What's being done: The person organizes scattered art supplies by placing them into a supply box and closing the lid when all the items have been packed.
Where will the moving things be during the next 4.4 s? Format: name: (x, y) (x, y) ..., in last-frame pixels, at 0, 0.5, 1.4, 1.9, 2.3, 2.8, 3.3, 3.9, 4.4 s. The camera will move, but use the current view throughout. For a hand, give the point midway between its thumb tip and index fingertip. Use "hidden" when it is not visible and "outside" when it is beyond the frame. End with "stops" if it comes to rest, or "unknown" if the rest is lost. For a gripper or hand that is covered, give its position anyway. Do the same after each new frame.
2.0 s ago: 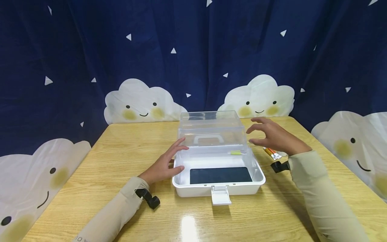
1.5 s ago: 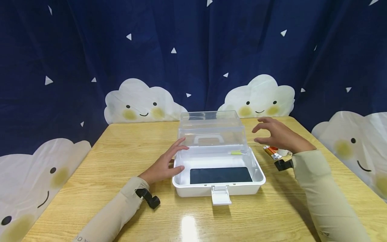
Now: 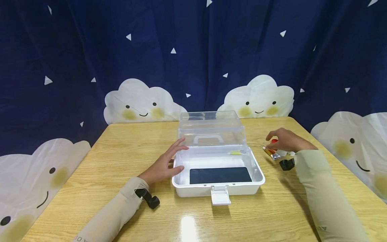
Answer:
right hand: (267, 144) (269, 146) (270, 149) (269, 150) (269, 151) (270, 153) stops

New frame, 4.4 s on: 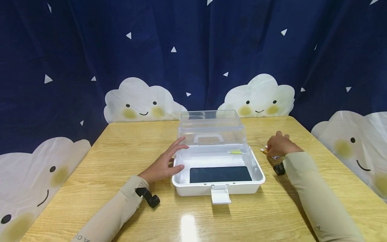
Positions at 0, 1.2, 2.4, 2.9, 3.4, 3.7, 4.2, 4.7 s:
yellow-orange marker: (268, 154) (270, 155) (272, 151) (270, 150) (268, 147) (266, 144) (262, 142) (259, 139)
right hand: (270, 154) (274, 153) (274, 151) (269, 149) (267, 145) (266, 144) (263, 142) (261, 141)

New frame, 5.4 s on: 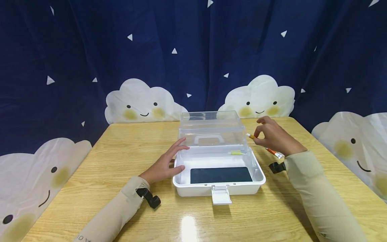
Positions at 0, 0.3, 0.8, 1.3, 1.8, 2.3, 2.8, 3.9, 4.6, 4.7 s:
yellow-orange marker: (255, 138) (253, 138) (248, 138) (244, 138) (241, 140) (240, 142) (239, 145) (237, 148) stops
right hand: (257, 140) (255, 140) (250, 139) (246, 140) (244, 141) (242, 143) (241, 146) stops

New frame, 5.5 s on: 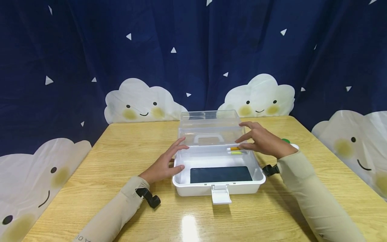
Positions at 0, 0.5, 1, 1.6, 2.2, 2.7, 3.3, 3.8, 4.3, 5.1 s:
right hand: (240, 146) (245, 142) (250, 140) (254, 139) (257, 139) (260, 139) (263, 140) (265, 141) (268, 141) (273, 145)

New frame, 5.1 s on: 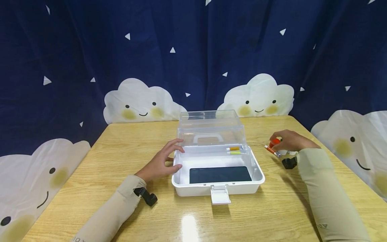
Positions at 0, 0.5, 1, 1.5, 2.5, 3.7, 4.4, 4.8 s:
right hand: (272, 145) (273, 147) (272, 148) (273, 150) stops

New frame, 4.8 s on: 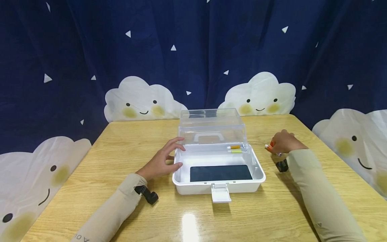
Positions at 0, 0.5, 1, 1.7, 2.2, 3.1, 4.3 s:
red-orange marker: (273, 151) (274, 149) (272, 148) (270, 144) (268, 139) (262, 132) (253, 132)
right hand: (275, 152) (277, 151) (276, 149) (273, 145) (269, 141) (263, 134) (254, 134)

